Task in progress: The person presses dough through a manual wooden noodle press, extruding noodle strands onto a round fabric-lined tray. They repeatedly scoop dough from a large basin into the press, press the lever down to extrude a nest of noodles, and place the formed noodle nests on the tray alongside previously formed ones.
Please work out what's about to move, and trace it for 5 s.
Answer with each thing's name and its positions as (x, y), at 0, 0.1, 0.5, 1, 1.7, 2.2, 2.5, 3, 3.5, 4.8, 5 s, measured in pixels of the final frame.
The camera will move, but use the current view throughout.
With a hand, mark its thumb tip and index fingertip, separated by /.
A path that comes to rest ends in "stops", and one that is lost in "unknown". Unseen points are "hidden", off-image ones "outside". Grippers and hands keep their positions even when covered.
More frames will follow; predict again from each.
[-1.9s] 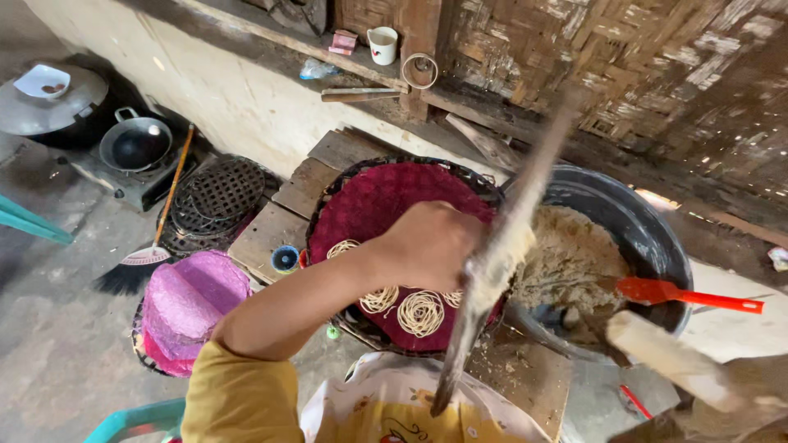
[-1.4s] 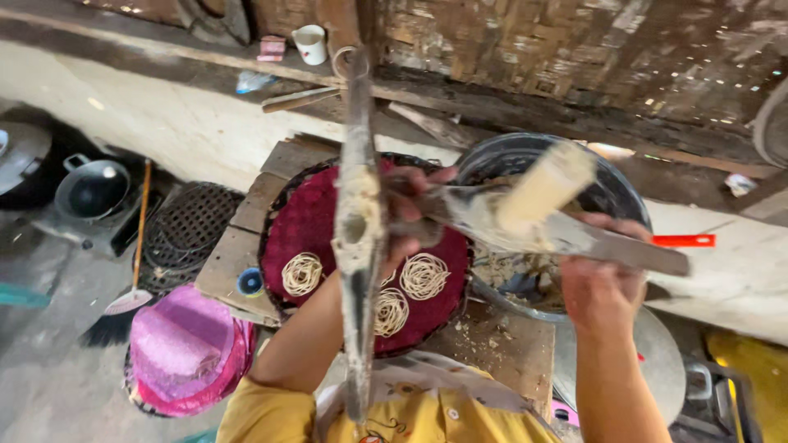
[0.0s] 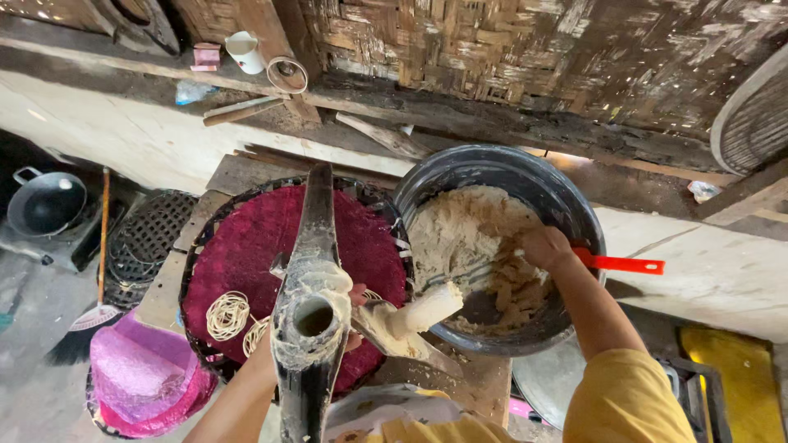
wooden press half with metal cylinder: (313, 308) (316, 311) (325, 320) (432, 280) (457, 286) (439, 271) (451, 278) (422, 254) (449, 281) (431, 251) (443, 259)
wooden press half with white plunger: (396, 330) (400, 332) (406, 344) (468, 314) (442, 335) (468, 303) (434, 321) (446, 304) (431, 327) (460, 331) (478, 297)
wooden-handled dough spatula: (507, 261) (508, 262) (507, 258) (535, 256) (591, 250) (577, 252) (566, 268) (572, 251) (516, 261) (511, 284) (524, 240)
left hand: (332, 315)/(342, 281) (315, 291)/(344, 282) (341, 321)/(354, 289) (432, 297)/(432, 277) (452, 300)/(443, 276) (434, 280)/(426, 258) (442, 289)/(431, 265) (418, 260)/(415, 252) (442, 288)/(433, 267) (436, 243)/(429, 226) (448, 255)/(438, 236)
right hand: (519, 247)/(500, 243) (520, 256)/(514, 248) (506, 274)/(504, 267) (553, 280)/(536, 267) (519, 295)/(504, 271) (565, 276)/(588, 272) (514, 300)/(490, 284) (573, 280)/(586, 252) (504, 283)/(520, 279) (510, 310)/(524, 297) (521, 272)/(532, 258)

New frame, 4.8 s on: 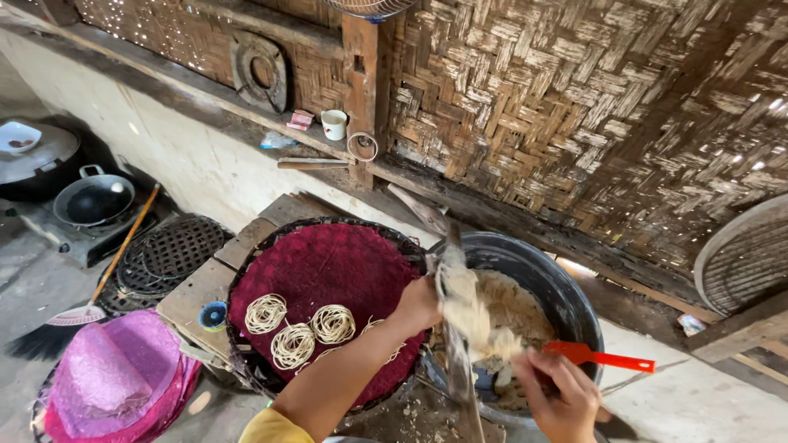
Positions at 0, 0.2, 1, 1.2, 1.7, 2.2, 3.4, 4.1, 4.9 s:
wooden press half with metal cylinder: (453, 308) (461, 319) (445, 299) (471, 319) (388, 256) (348, 247) (256, 271) (273, 286) (297, 254)
wooden press half with white plunger: (465, 388) (486, 360) (464, 359) (487, 360) (437, 374) (436, 278) (375, 340) (365, 276) (320, 249)
wooden-handled dough spatula: (517, 354) (533, 319) (530, 337) (532, 330) (518, 343) (535, 350) hidden hidden (255, 242)
left hand: (459, 301)/(454, 287) (467, 315)/(459, 298) (451, 303)/(447, 285) (462, 326)/(456, 315) (396, 290)/(414, 277) (386, 253)/(384, 224) (243, 303)/(299, 232) (273, 309)/(286, 277) (305, 271)/(309, 246)
right hand: (520, 365)/(532, 356) (530, 338)/(541, 328) (540, 362)/(542, 349) (546, 353)/(549, 340) (530, 362)/(536, 347) (548, 377)/(551, 364) (433, 340)/(346, 318) (342, 318)/(395, 249) (306, 314)/(336, 270)

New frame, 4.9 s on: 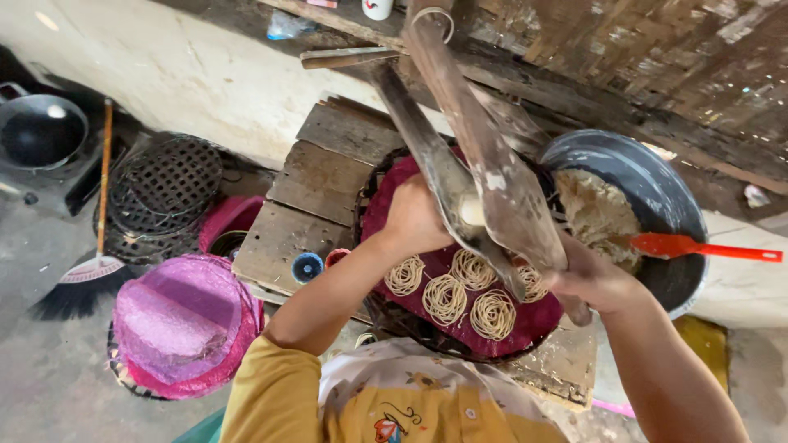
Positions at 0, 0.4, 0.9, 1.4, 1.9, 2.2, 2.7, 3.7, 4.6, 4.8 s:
wooden press half with metal cylinder: (453, 199) (451, 208) (464, 217) (452, 222) (443, 217) (455, 217) (475, 203) (402, 189) (426, 179) (442, 170)
wooden press half with white plunger: (507, 197) (524, 206) (501, 203) (498, 216) (489, 228) (499, 227) (521, 200) (449, 195) (462, 185) (475, 168)
left hand: (475, 221)/(463, 187) (388, 120)/outside (366, 83)/(425, 67) (361, 74)/(422, 56) (349, 83)/(413, 66) (387, 95)/(444, 86) (374, 9)/outside (288, 66)/(343, 37) (325, 40)/(387, 24) (342, 10)/outside
right hand: (541, 285)/(515, 216) (591, 289)/(509, 249) (548, 255)/(511, 262) (556, 281)/(527, 266) (541, 296)/(519, 280) (542, 286)/(530, 276) (574, 263)/(547, 249) (496, 239)/(493, 246) (519, 223)/(494, 240) (514, 197)/(501, 225)

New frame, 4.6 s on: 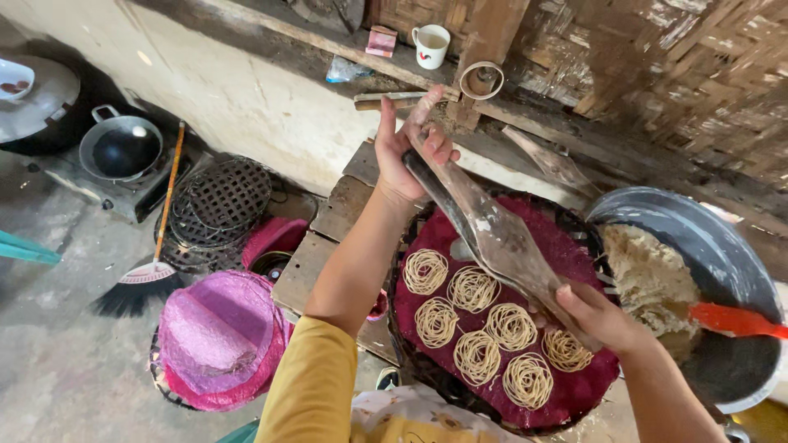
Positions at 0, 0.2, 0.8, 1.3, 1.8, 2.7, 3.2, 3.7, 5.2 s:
wooden press half with metal cylinder: (465, 234) (483, 226) (462, 214) (442, 205) (475, 216) (787, 277) (613, 321) (499, 399) (267, 407)
wooden press half with white plunger: (502, 244) (518, 227) (499, 220) (483, 217) (508, 228) outside outside (693, 348) (395, 318)
left hand: (379, 100)/(440, 87) (398, 74)/(460, 61) (380, 75)/(434, 62) (362, 72)/(419, 62) (415, 96)/(466, 90) (676, 276)/(677, 265) (568, 339)/(571, 330) (540, 397)/(539, 358) (291, 389)/(278, 372)
right hand: (561, 287)/(533, 300) (558, 258)/(541, 284) (544, 261)/(541, 287) (527, 263)/(525, 280) (543, 269)/(542, 283) outside outside (757, 353)/(768, 331) (474, 300)/(475, 289)

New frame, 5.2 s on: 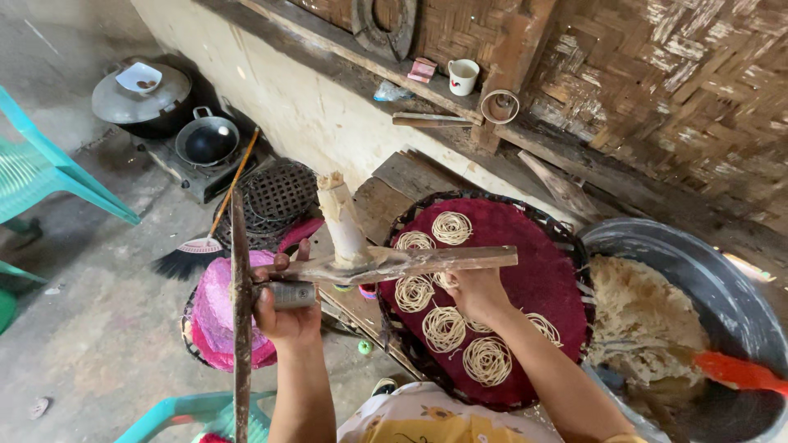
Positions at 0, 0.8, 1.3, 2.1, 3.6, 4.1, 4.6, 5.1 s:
wooden press half with metal cylinder: (246, 298) (250, 301) (249, 299) (393, 269) (609, 346) (670, 363) (644, 326) (626, 314)
wooden press half with white plunger: (363, 262) (370, 269) (372, 277) (511, 333) (642, 388) (685, 397) (641, 396) (628, 384)
wooden-handled dough spatula: (653, 412) (653, 412) (653, 412) (654, 396) outside outside outside outside
left hand: (267, 291)/(262, 276) (274, 295)/(266, 279) (274, 301)/(265, 281) (420, 303)/(420, 281) (617, 366)/(621, 337) (660, 371)/(670, 340) (644, 321)/(636, 306) (640, 318)/(634, 294)
right hand: (452, 288)/(456, 280) (458, 285)/(454, 275) (508, 266)/(506, 251) (653, 407)/(665, 404) outside outside outside outside

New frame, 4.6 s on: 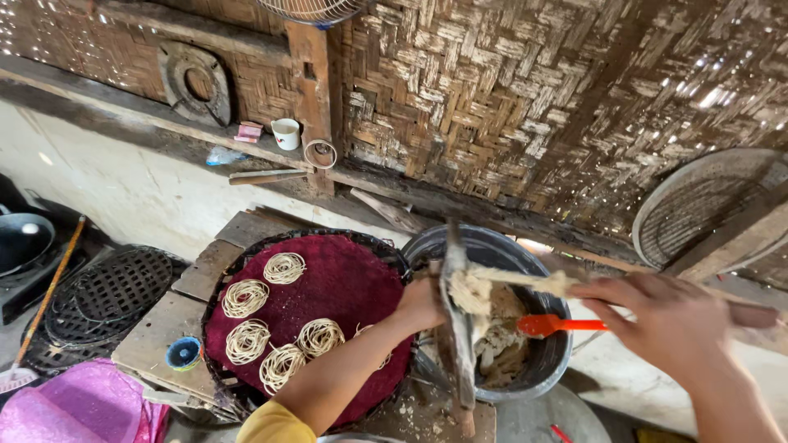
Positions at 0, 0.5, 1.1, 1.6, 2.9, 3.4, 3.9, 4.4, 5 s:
wooden press half with metal cylinder: (457, 308) (441, 302) (439, 299) (450, 318) (434, 302) (419, 271) (428, 278) (431, 278) (411, 271)
wooden press half with white plunger: (468, 369) (455, 362) (463, 355) (463, 347) (447, 358) (457, 339) (464, 371) (454, 384) (444, 345)
wooden-handled dough spatula: (579, 289) (566, 299) (553, 301) (536, 306) (534, 307) (525, 323) (499, 338) (495, 348) (532, 332)
left hand: (454, 304)/(449, 294) (448, 302)/(444, 284) (449, 303)/(444, 273) (447, 315)/(444, 302) (430, 298)/(427, 285) (433, 273)/(426, 257) (439, 275)/(438, 259) (439, 283)/(434, 266) (425, 267)/(435, 257)
right hand: (592, 296)/(589, 279) (564, 305)/(568, 300) (561, 310)/(573, 295) (497, 319)/(496, 306) (528, 317)/(513, 299) (528, 333)/(532, 322) (503, 341)/(511, 329) (504, 355)/(509, 344) (536, 355)/(539, 347)

